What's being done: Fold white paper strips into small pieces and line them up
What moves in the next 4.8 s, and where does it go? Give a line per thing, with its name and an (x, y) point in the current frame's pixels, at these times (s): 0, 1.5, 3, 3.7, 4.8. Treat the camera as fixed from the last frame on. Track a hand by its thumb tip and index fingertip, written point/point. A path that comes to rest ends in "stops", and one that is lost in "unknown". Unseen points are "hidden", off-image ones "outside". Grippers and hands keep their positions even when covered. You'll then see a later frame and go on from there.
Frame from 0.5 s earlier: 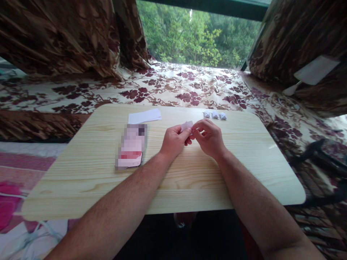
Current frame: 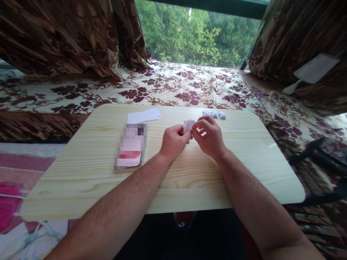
left hand: (191, 132)/(190, 138) (193, 128)/(191, 133) (192, 127)/(191, 130) (195, 128)/(193, 131) (191, 129)/(189, 132)

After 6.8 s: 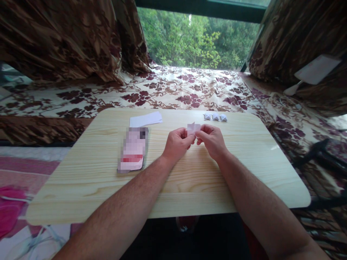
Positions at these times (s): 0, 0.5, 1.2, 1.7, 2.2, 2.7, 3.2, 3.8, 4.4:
small folded white paper: (194, 129) (194, 130) (189, 127) (188, 125) (186, 128) stops
left hand: (196, 136)/(192, 142) (196, 137)/(193, 143) (192, 132)/(189, 138) (191, 131)/(187, 135) (192, 133)/(190, 139) stops
right hand: (196, 134)/(198, 137) (196, 134)/(198, 137) (196, 128)/(197, 133) (191, 132)/(196, 133) (193, 134)/(193, 133) (195, 135)/(191, 136) (195, 135)/(190, 136) (194, 135)/(191, 134) (193, 135)/(190, 138)

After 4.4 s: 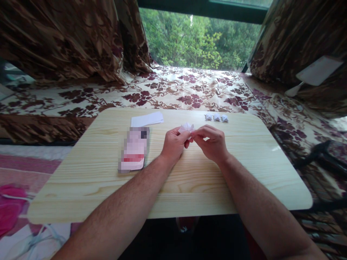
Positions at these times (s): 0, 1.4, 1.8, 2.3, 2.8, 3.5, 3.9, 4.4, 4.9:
small folded white paper: (187, 129) (189, 129) (189, 128) (189, 128) (189, 128) (189, 129) (189, 130) (190, 130) (194, 126)
left hand: (193, 133)/(191, 138) (193, 132)/(191, 137) (192, 133)/(192, 139) (193, 135)/(191, 138) (193, 135)/(191, 138) (194, 134)/(190, 138) (194, 134)/(191, 139) (193, 134)/(191, 139) (189, 126)/(192, 133)
right hand: (195, 135)/(192, 138) (195, 135)/(197, 137) (194, 135)/(197, 139) (194, 135)/(198, 138) (193, 136)/(197, 140) (193, 135)/(196, 140) (193, 136)/(196, 140) (193, 136)/(197, 140) (195, 131)/(200, 135)

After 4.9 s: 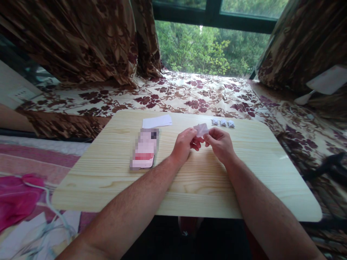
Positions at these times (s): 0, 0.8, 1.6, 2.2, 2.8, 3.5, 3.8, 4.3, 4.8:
small folded white paper: (202, 130) (196, 137) (197, 138) (197, 134) (201, 135) (200, 137) (201, 137) (202, 135) (202, 138)
left hand: (198, 129)/(200, 136) (194, 128)/(189, 128) (202, 133)/(199, 137) (201, 134)/(194, 128) (202, 135)/(198, 137) (201, 134)/(197, 133) (200, 135)/(198, 134) (202, 135)/(197, 132) (201, 137)/(200, 132)
right hand: (203, 135)/(207, 139) (200, 138)/(204, 142) (201, 138)/(205, 142) (199, 137)/(203, 138) (205, 133)/(208, 130) (203, 136)/(206, 137) (205, 135)/(206, 132) (205, 135)/(206, 133) (205, 137)/(207, 136)

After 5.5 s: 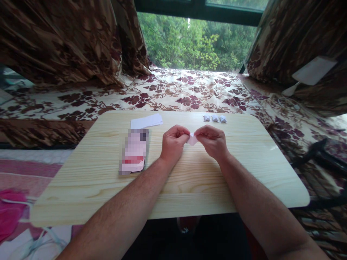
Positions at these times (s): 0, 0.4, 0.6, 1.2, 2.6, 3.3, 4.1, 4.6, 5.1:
left hand: (189, 136)/(189, 134) (192, 134)/(189, 133) (194, 134)/(187, 130) stops
right hand: (197, 137)/(195, 136) (198, 137)/(195, 137) (196, 137)/(195, 135) (194, 133)/(195, 132) (195, 131)/(195, 133) stops

